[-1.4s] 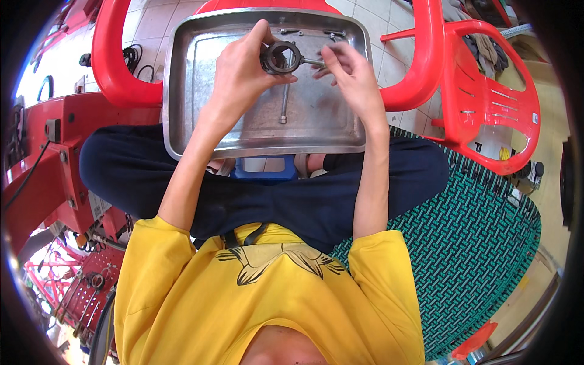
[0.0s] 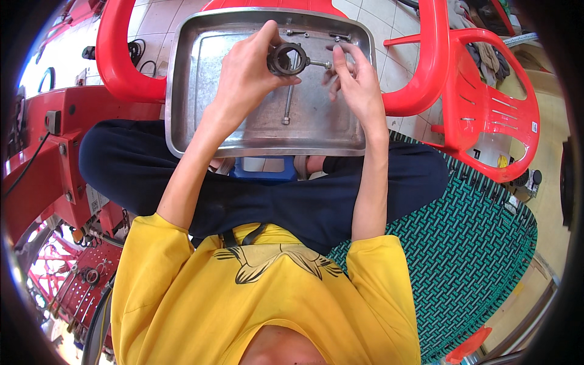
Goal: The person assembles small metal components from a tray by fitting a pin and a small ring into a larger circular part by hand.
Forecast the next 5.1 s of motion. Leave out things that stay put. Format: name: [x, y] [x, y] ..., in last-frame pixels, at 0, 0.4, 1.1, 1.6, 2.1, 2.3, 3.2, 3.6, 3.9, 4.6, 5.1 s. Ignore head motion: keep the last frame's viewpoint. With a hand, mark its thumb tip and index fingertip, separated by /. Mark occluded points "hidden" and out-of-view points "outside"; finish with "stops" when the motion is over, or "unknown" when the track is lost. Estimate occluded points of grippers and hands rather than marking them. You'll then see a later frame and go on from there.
right hand: [323, 58]/[334, 47] [325, 54]/[333, 45] [328, 49]/[326, 54] [330, 49]/[324, 66] [325, 54]/[323, 65] [324, 58]/[324, 67] [325, 63]/[334, 50] [323, 63]/[332, 47] [317, 66]/[322, 57] [319, 58]/[320, 66] [324, 57]/[331, 48]

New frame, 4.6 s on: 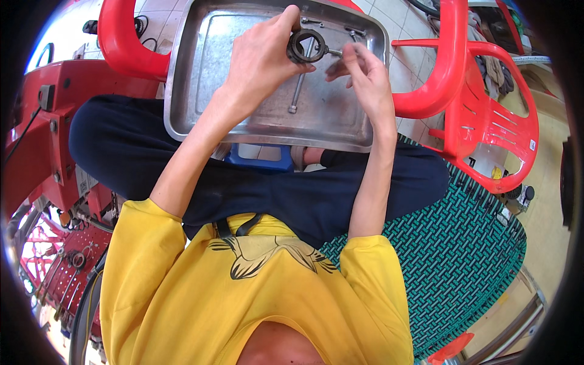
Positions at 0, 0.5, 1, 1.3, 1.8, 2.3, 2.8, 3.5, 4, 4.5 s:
right hand: [335, 49]/[334, 58] [340, 50]/[348, 41] [337, 53]/[350, 39] [337, 51]/[349, 38] [343, 46]/[347, 40] [340, 50]/[348, 39] [335, 54]/[347, 39] [336, 53]/[346, 41] [332, 59]/[348, 38] [337, 52]/[344, 40]

